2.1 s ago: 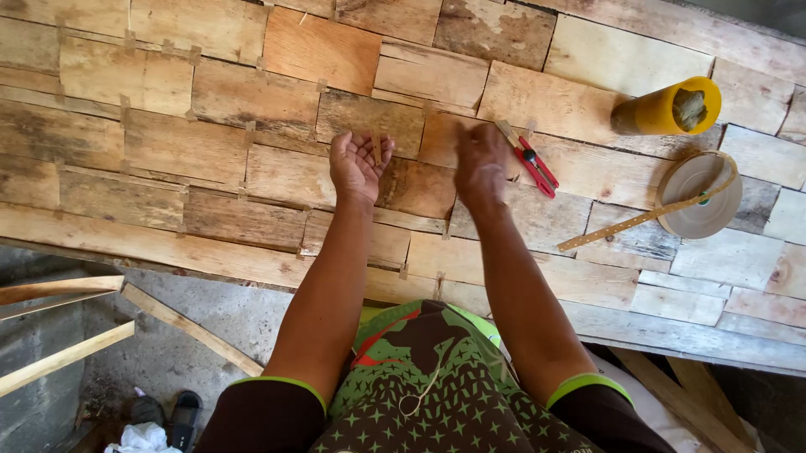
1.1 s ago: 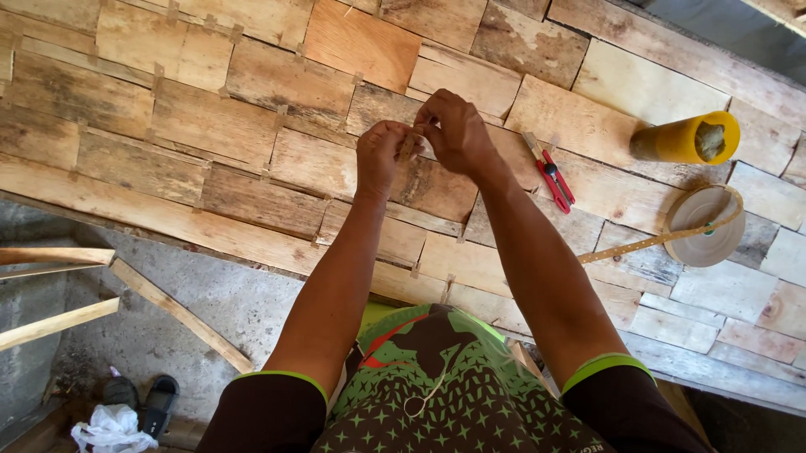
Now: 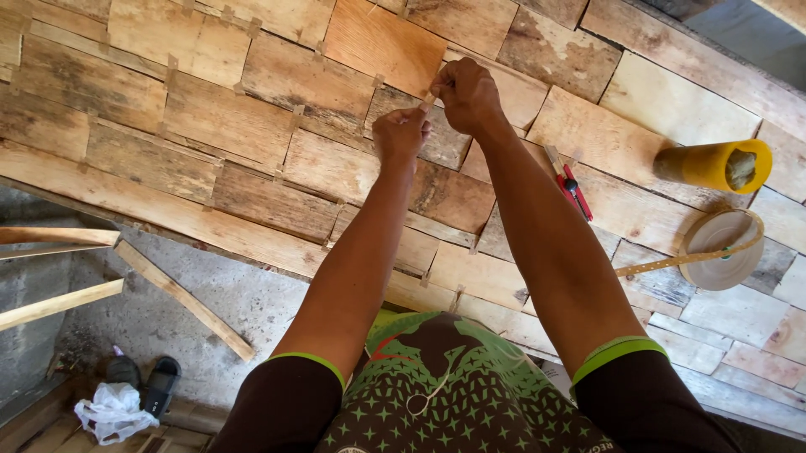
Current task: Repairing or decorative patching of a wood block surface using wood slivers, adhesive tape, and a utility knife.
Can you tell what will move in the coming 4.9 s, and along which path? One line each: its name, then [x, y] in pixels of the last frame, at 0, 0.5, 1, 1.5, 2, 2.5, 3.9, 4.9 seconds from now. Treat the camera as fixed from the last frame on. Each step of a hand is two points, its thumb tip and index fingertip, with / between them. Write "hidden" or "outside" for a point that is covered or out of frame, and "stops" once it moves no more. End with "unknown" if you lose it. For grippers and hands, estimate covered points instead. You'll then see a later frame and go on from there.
left hand: [427, 104]/[427, 115] [424, 103]/[419, 116] [423, 99]/[417, 112] [426, 96]/[423, 114] [424, 97]/[422, 111] [426, 95]/[423, 113] [418, 103]/[419, 115] [412, 97]/[415, 110]
right hand: [436, 88]/[441, 88] [429, 88]/[437, 87] [432, 81]/[435, 85] [433, 88]/[433, 82] [434, 89]/[435, 83] [426, 92]/[453, 53] [426, 102]/[443, 58] [561, 194]/[571, 181]

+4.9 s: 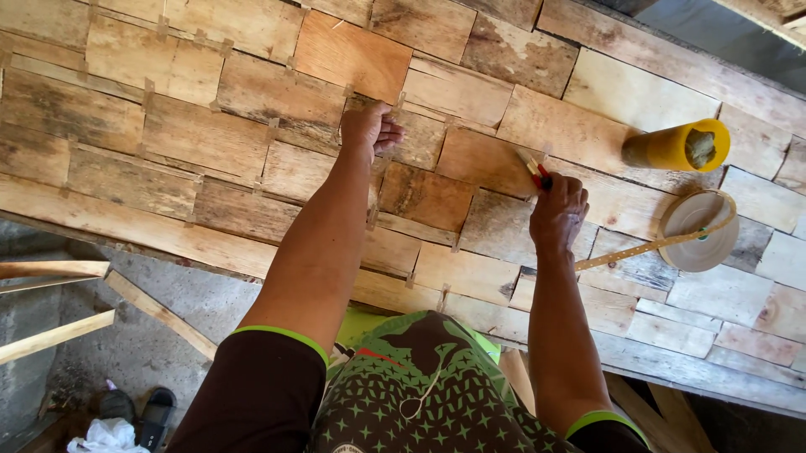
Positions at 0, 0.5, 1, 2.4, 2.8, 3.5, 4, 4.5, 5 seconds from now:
red utility knife: [542, 177] [438, 130] [424, 120] [489, 196] [538, 218] stops
short strip of brown tape: [394, 109] [395, 105] [393, 109] [460, 179] [542, 208] [705, 156] [682, 154] [691, 153] [719, 161]
left hand: [388, 106]/[393, 118] [389, 102]/[393, 114] [388, 104]/[392, 113] [431, 155]/[459, 181] [542, 191]/[537, 213] [666, 161]/[641, 141] [694, 150]/[646, 134] [677, 144]/[664, 139] [699, 144]/[656, 125]
right hand: [540, 188]/[548, 175] [441, 141]/[446, 127] [430, 131]/[431, 119] [503, 184]/[500, 180] [551, 206]/[548, 206] [714, 162]/[710, 165] [689, 161]/[685, 168] [704, 158]/[698, 167] [731, 165]/[730, 171]

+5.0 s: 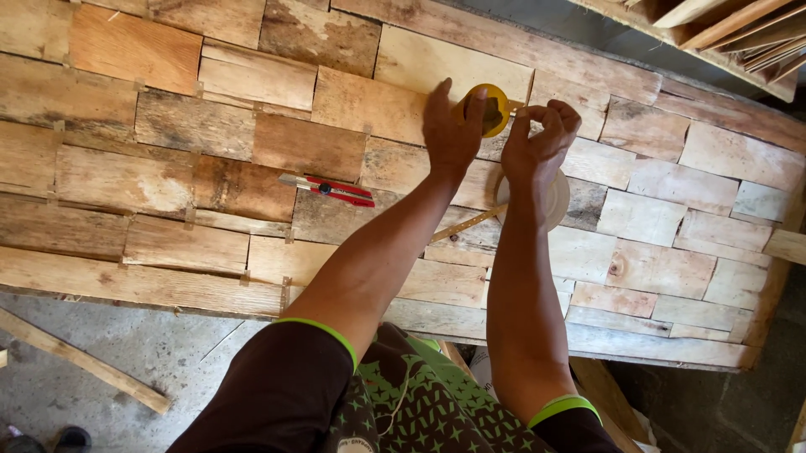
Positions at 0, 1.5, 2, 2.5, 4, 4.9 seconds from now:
short strip of brown tape: [514, 108] [502, 105] [488, 92] [479, 91] [489, 94] [312, 149]
left hand: [480, 93]/[446, 80] [502, 101]/[484, 95] [483, 92]/[472, 74] [478, 89]/[464, 76] [482, 94]/[461, 78] [294, 155]/[270, 140]
right hand: [524, 110]/[526, 116] [506, 122]/[516, 110] [501, 133]/[500, 92] [477, 146]/[494, 94] [510, 130]/[526, 103] [326, 154]/[341, 126]

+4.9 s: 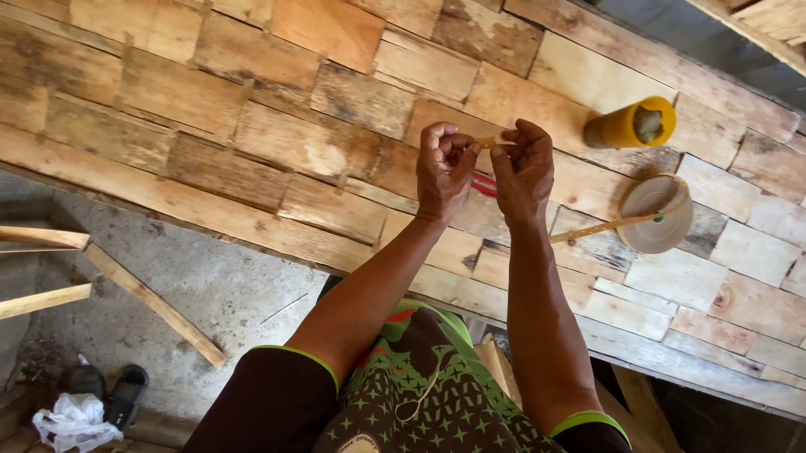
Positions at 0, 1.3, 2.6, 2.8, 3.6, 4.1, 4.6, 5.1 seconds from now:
short strip of brown tape: [490, 142] [415, 43] [376, 23] [375, 23] [369, 21] [375, 24] [372, 30] [380, 26]
left hand: [477, 145]/[456, 128] [371, 92]/[356, 54] [382, 82]/[370, 41] [378, 85]/[374, 47] [373, 85]/[373, 48] [376, 84]/[370, 42] [380, 77]/[371, 35] [380, 71]/[370, 25]
right hand: [496, 149]/[518, 125] [437, 39]/[448, 22] [387, 21]/outside [387, 21]/outside [377, 18]/outside [377, 21]/outside [377, 25]/outside outside

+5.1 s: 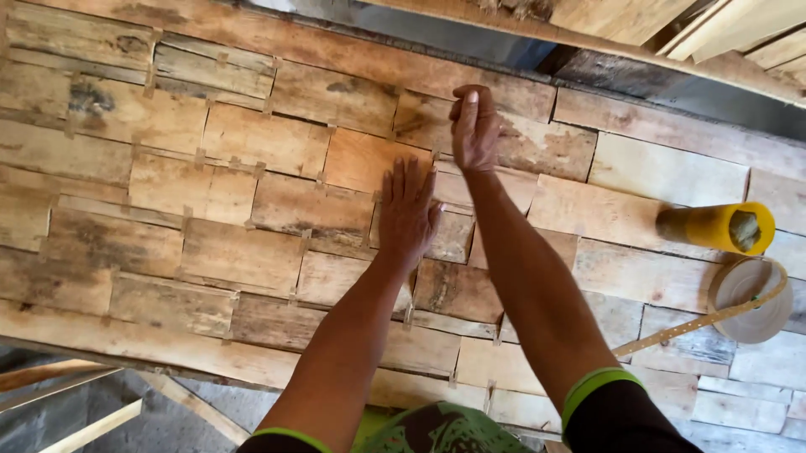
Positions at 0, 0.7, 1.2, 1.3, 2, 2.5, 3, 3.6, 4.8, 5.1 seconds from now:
red utility knife: [519, 284] [519, 284] [519, 284] [534, 292] [563, 194] [486, 111] [501, 110] [492, 110] [484, 102] [483, 102]
left hand: [443, 200]/[431, 162] [440, 199]/[422, 161] [452, 206]/[416, 150] [449, 210]/[416, 150] [322, 274]/[262, 269] [322, 270]/[263, 266] [323, 269]/[264, 265] [325, 269]/[264, 263] stops
right hand: [472, 89]/[455, 91] [498, 158]/[501, 163] [541, 306]/[549, 285] [541, 304]/[546, 284] [534, 206]/[534, 205] [461, 128]/[469, 126] [469, 117]/[476, 117] [465, 124]/[477, 119] [463, 122]/[472, 115] [459, 124]/[464, 117]

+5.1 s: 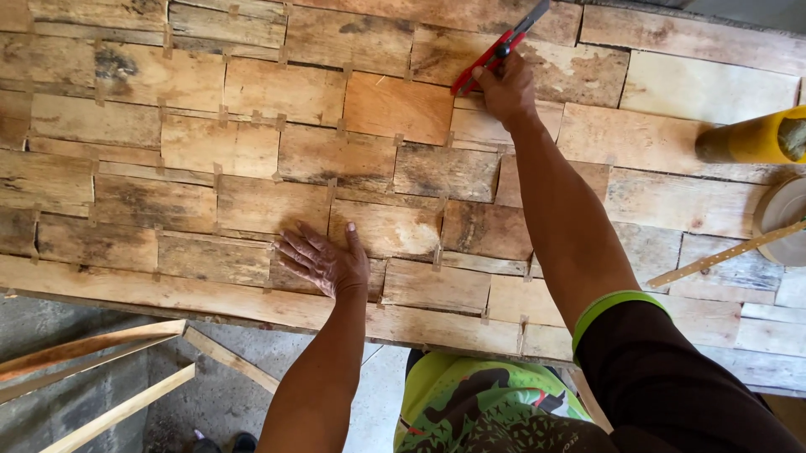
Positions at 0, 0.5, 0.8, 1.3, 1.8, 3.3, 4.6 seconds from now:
red utility knife: [501, 48] [503, 47] [501, 48] [438, 24] [445, 20] [477, 78] [499, 97]
right hand: [477, 72]/[482, 65] [481, 71]/[489, 58] [481, 71]/[488, 61] [424, 52]/[435, 41] [431, 44]/[439, 38] [449, 98]/[460, 92] [476, 118]/[483, 112]

